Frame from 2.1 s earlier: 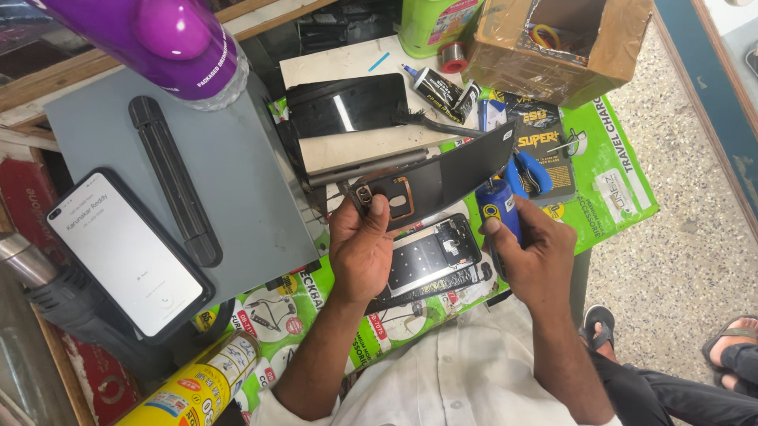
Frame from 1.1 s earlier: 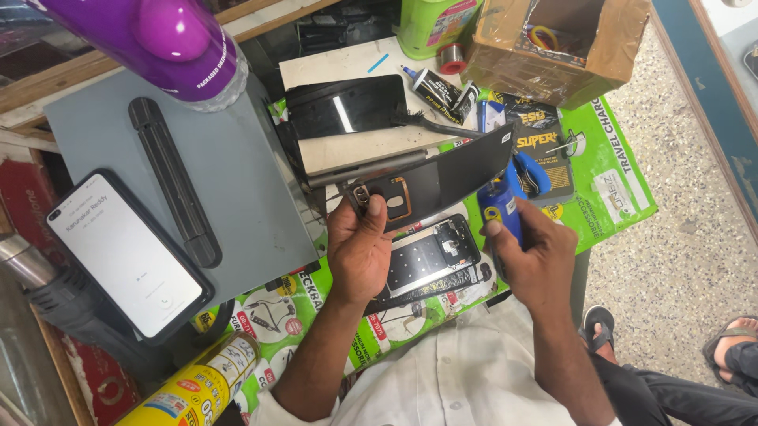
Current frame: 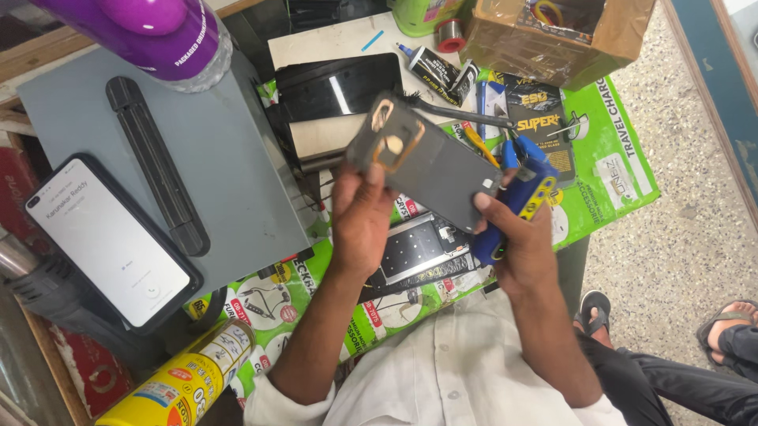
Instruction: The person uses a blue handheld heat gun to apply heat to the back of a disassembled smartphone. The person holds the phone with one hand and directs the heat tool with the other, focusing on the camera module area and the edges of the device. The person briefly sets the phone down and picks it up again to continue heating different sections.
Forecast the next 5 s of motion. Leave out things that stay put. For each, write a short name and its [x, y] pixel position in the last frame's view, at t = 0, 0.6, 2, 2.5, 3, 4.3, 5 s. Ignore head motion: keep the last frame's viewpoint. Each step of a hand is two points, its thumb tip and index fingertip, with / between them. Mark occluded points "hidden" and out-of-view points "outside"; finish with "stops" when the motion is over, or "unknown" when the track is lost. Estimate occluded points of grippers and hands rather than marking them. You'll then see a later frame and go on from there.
dark grey phone back cover: [426, 163] [371, 156] [370, 156] [370, 157] [391, 149] [406, 171] [406, 171]
blue handheld electric tool: [514, 213] [435, 274] [426, 268] [437, 259] [467, 232] [494, 191] [494, 188]
smartphone in black case: [111, 243] [111, 243] [111, 243] [111, 243] [111, 243] [111, 243] [78, 249]
left hand: [379, 168]/[386, 131] [313, 160]/[393, 136] [318, 177]/[415, 153] [316, 177]/[414, 161] [362, 158]/[406, 147] [193, 238]/[23, 285] [153, 244]/outside
right hand: [477, 203]/[497, 182] [437, 265]/[418, 251] [411, 276]/[408, 251] [419, 267]/[418, 245] [451, 238]/[453, 214] [493, 205]/[515, 171] [493, 212]/[513, 180]

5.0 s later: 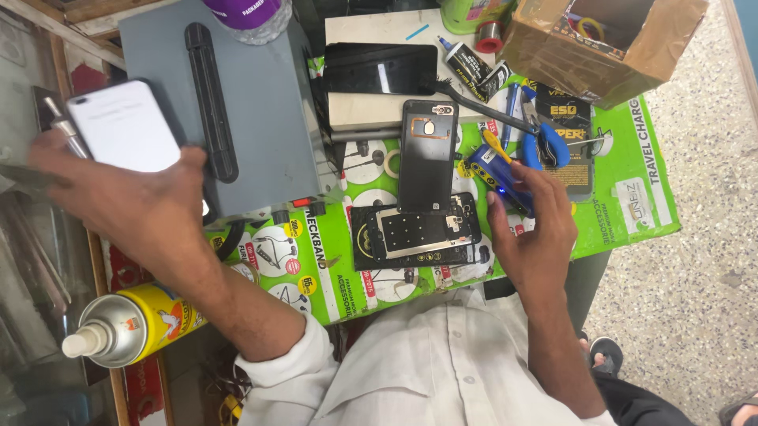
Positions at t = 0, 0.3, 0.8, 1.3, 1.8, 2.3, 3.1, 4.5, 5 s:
dark grey phone back cover: [428, 155] [428, 155] [428, 155] [428, 155] [428, 155] [428, 155] [434, 158] [468, 117] [471, 116]
blue handheld electric tool: [502, 181] [495, 180] [495, 180] [495, 180] [495, 180] [481, 182] [509, 191] [469, 252] [466, 253]
smartphone in black case: [133, 142] [100, 156] [110, 138] [115, 311] hidden hidden hidden hidden hidden
left hand: [190, 158]/[47, 134] [121, 156]/[79, 157] [134, 161]/[69, 119] [135, 267]/[115, 181] [411, 318]/[404, 304] [487, 343]/[508, 368] [437, 192]/[389, 144] [403, 127]/[472, 95] [407, 127]/[471, 93]
right hand: [494, 196]/[517, 165] [513, 188]/[527, 175] [539, 189]/[537, 180] [541, 192]/[537, 185] [547, 172]/[552, 161] [501, 186]/[512, 162] [508, 203]/[526, 177] [481, 240]/[470, 228] [479, 240]/[465, 233]

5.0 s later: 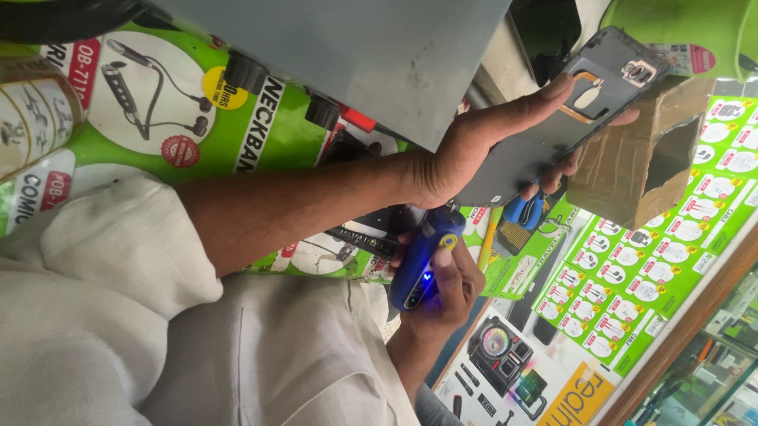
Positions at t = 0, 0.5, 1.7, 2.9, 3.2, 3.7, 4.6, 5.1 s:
dark grey phone back cover: [557, 128] [529, 83] [498, 65] [534, 74] [523, 86] [501, 57] [555, 45] [580, 68]
blue handheld electric tool: [425, 258] [480, 203] [490, 192] [490, 192] [490, 192] [476, 194] [411, 236] [405, 227]
smartphone in black case: hidden hidden [334, 212] outside outside stops
left hand: [557, 83]/[617, 117] [532, 41]/[567, 65] [514, 36]/[557, 49] [505, 37]/[544, 60] [504, 45]/[542, 69] outside/[530, 43] outside/[569, 40] outside/[582, 67]
right hand: [449, 256]/[423, 227] [472, 201]/[516, 187] [343, 289]/[337, 194] [62, 18]/outside [171, 131]/[167, 98] [459, 191]/[501, 183] [430, 227]/[418, 194] [404, 222]/[423, 191]

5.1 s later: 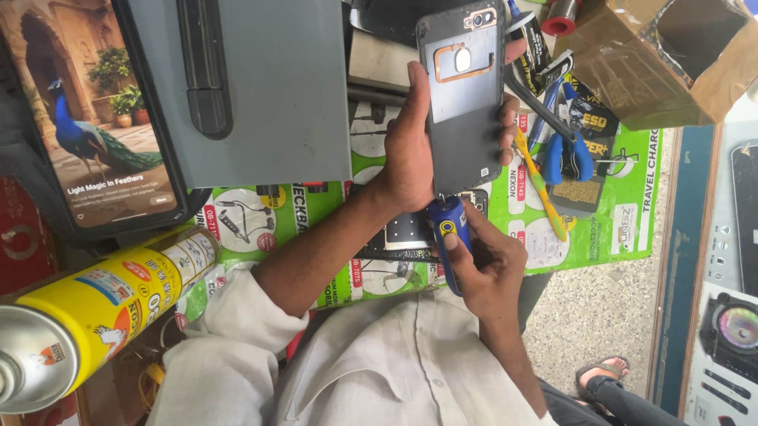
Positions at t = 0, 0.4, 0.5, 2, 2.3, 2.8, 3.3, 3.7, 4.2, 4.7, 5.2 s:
dark grey phone back cover: [464, 101] [464, 101] [464, 101] [461, 105] [462, 108] [458, 107] [459, 109] [458, 111] [448, 114] [459, 117] [449, 114]
blue handheld electric tool: [451, 240] [449, 240] [449, 240] [460, 242] [463, 243] [462, 242] [468, 242] [470, 243] [472, 237] [468, 246] [466, 248]
left hand: [402, 62]/[513, 53] [398, 66]/[510, 51] [399, 65]/[509, 49] [402, 74]/[503, 56] [404, 76]/[504, 58] [399, 78]/[503, 59] [398, 78]/[506, 65] [397, 78]/[506, 71] [419, 90]/[487, 105] [458, 111]/[499, 110] [452, 116]/[490, 107]
right hand: [448, 237]/[458, 202] [445, 242]/[454, 208] [445, 241]/[455, 209] [457, 242]/[474, 210] [460, 244]/[475, 210] [458, 244]/[474, 211] [461, 243]/[481, 210] [463, 243]/[482, 211] [463, 243]/[483, 206] [458, 255]/[477, 214] [456, 257]/[475, 217]

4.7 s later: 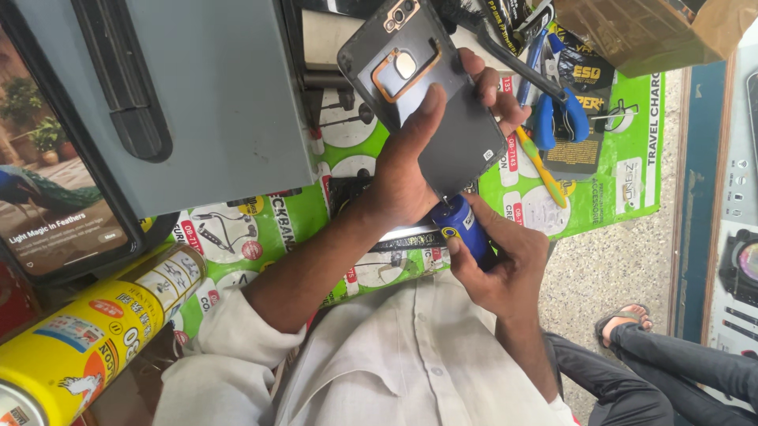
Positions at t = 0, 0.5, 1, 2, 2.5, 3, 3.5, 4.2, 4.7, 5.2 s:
dark grey phone back cover: [429, 101] [416, 101] [416, 102] [421, 103] [431, 103] [441, 103] [450, 102] [456, 105] [457, 104] [469, 108]
blue handheld electric tool: [464, 232] [461, 235] [466, 229] [472, 228] [471, 230] [464, 240] [464, 246] [472, 244] [485, 242] [495, 236]
left hand: [425, 96]/[473, 85] [417, 103]/[461, 84] [417, 98]/[460, 87] [429, 103]/[470, 92] [415, 77]/[487, 100] [419, 75]/[494, 97] [423, 76]/[500, 101] [426, 79]/[504, 102] [428, 78]/[504, 103] [434, 80]/[514, 122]
right hand: [455, 243]/[470, 196] [452, 246]/[468, 200] [458, 238]/[476, 197] [461, 236]/[477, 197] [462, 239]/[478, 199] [453, 249]/[471, 206] [451, 256]/[469, 209] [457, 257]/[473, 208] [467, 249]/[488, 203] [479, 241]/[504, 198]

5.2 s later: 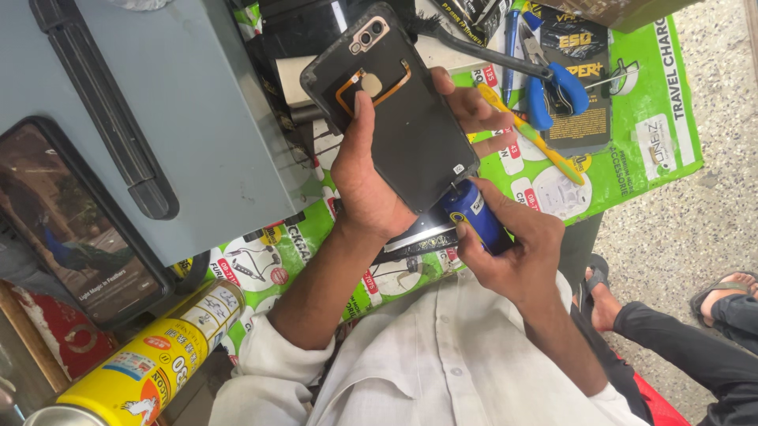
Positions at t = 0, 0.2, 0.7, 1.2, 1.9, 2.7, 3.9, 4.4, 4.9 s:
blue handheld electric tool: [476, 218] [469, 226] [483, 216] [482, 214] [477, 219] [456, 231] [462, 222] [482, 207] [483, 209]
left hand: [352, 94]/[437, 110] [353, 94]/[445, 109] [346, 90]/[448, 99] [347, 91]/[439, 115] [341, 88]/[429, 119] [333, 81]/[420, 99] [332, 82]/[414, 101] [344, 84]/[439, 106] [343, 86]/[437, 115]
right hand: [462, 226]/[476, 179] [457, 238]/[469, 188] [470, 226]/[481, 182] [470, 225]/[480, 180] [464, 229]/[476, 181] [444, 244]/[450, 194] [448, 233]/[461, 186] [469, 216]/[485, 171] [470, 217]/[485, 172]

